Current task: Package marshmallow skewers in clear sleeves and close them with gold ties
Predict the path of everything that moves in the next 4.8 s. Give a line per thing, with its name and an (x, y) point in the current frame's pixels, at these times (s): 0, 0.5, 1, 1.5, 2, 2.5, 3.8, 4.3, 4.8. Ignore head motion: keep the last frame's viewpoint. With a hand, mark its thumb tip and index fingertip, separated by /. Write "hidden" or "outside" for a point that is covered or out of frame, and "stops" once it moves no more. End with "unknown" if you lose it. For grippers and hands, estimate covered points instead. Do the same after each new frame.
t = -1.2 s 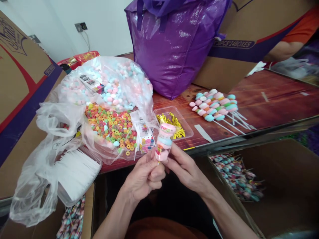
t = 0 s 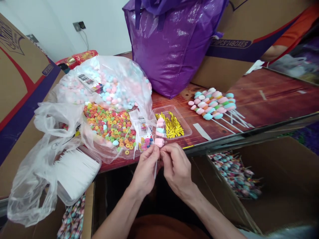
wrapped marshmallow skewer: (160, 134) (145, 145) hidden hidden hidden hidden hidden hidden hidden
gold twist tie: (157, 159) (157, 166) hidden hidden hidden hidden hidden hidden hidden
clear printed sleeve: hidden hidden (142, 133) (147, 146) (157, 151) (166, 149) (143, 136) (140, 138) (142, 139)
pastel marshmallow skewer: hidden hidden hidden hidden hidden hidden (174, 146) (162, 148) (158, 147)
left hand: (160, 147)/(162, 150) (154, 157)/(160, 166) (143, 133)/(146, 134) (145, 148)/(145, 145) (155, 146)/(150, 146) (158, 140)/(152, 141) (140, 130)/(139, 133) (136, 134)/(136, 135) unknown
right hand: (166, 152)/(161, 154) (160, 158)/(153, 164) (227, 161)/(216, 159) (149, 147)/(151, 151) (165, 152)/(168, 164) (180, 146)/(177, 162) (201, 155)/(196, 156) (185, 159)/(181, 163) (179, 159)/(176, 161)

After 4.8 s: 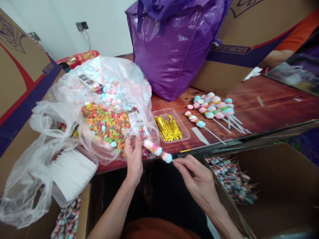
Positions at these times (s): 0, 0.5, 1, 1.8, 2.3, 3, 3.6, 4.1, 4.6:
clear printed sleeve: (141, 141) (143, 142) (145, 144) (141, 138) (142, 138) (146, 132) (153, 131) (161, 132) (161, 132)
pastel marshmallow skewer: (156, 150) (151, 150) (147, 145) (141, 138) (142, 138) (146, 133) (152, 132) (161, 133) (161, 133)
gold twist tie: hidden hidden hidden hidden hidden hidden (172, 134) (160, 146) (156, 146)
right hand: (177, 163)/(174, 165) (167, 166)/(166, 173) (158, 160)/(156, 164) (154, 164)/(156, 175) (153, 155)/(152, 170) (172, 126)/(169, 129) (172, 130)/(174, 120) (164, 146)/(166, 148) (163, 150)/(164, 153)

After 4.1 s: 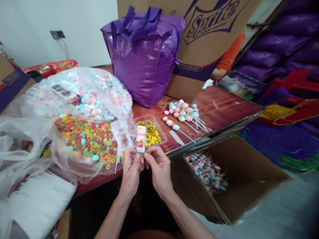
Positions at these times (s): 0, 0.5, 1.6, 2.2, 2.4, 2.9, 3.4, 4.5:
clear printed sleeve: (141, 139) (141, 140) (147, 147) (149, 164) (150, 156) (164, 145) (195, 156) hidden
pastel marshmallow skewer: (141, 141) (141, 141) (146, 148) (149, 165) (149, 157) (164, 146) (195, 156) hidden
gold twist tie: (141, 153) (138, 154) (136, 157) (142, 173) (148, 172) (156, 165) (201, 168) hidden
left hand: (139, 154)/(138, 156) (139, 155)/(139, 157) (136, 159)/(137, 162) (144, 169)/(148, 174) (145, 163)/(147, 167) (163, 160)/(163, 163) (201, 157)/(206, 176) (166, 114)/(167, 113)
right hand: (144, 153)/(147, 155) (144, 157)/(145, 159) (145, 161)/(145, 163) unknown

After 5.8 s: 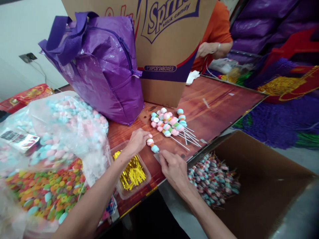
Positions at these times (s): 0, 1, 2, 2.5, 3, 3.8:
pink, white and blue marshmallow skewer: (151, 143) (141, 157) stops
pink and green marshmallow skewer: hidden (166, 131) (160, 146) (159, 146) (156, 147) (155, 145)
left hand: (150, 136)/(150, 143) (157, 119)/(159, 120) (148, 138)/(150, 144) (151, 139)/(153, 145) (150, 140)/(152, 145) (78, 185)/(81, 193)
right hand: (163, 154)/(160, 160) (182, 136)/(179, 139) (175, 156)/(171, 159) (173, 155)/(170, 161) (167, 155)/(164, 160) unknown

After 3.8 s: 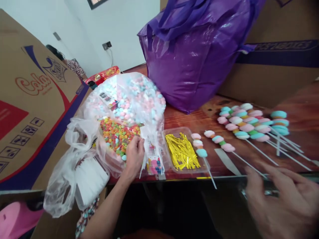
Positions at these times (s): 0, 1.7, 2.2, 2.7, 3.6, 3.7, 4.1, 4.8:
clear printed sleeve: hidden hidden hidden hidden (159, 165) (159, 167) (169, 172) (180, 178)

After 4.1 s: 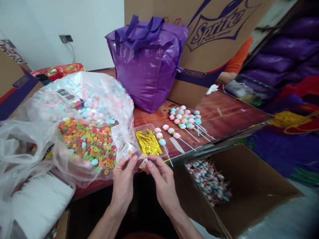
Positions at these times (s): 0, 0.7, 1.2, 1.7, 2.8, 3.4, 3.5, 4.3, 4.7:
pink and green marshmallow skewer: (171, 131) (171, 131) (171, 131) (173, 131) (152, 156) (140, 151) (138, 151) (119, 145) (130, 146)
clear printed sleeve: (141, 161) (149, 163) (154, 158) (141, 146) (140, 150) (140, 150) (138, 150) (119, 144) (129, 144)
left hand: (137, 156)/(135, 155) (142, 157)/(139, 155) (142, 151)/(138, 150) (129, 139)/(128, 141) (128, 143)/(131, 143) (144, 148)/(144, 147) (143, 148)/(141, 147) (128, 155)/(130, 157) (132, 158)/(131, 164)
right hand: (146, 161)/(144, 160) (160, 160)/(158, 169) (170, 153)/(165, 165) (186, 140)/(182, 142) (169, 166)/(166, 166) (158, 169)/(155, 168) (159, 172)/(156, 176) (139, 165)/(136, 170) (153, 143)/(151, 145)

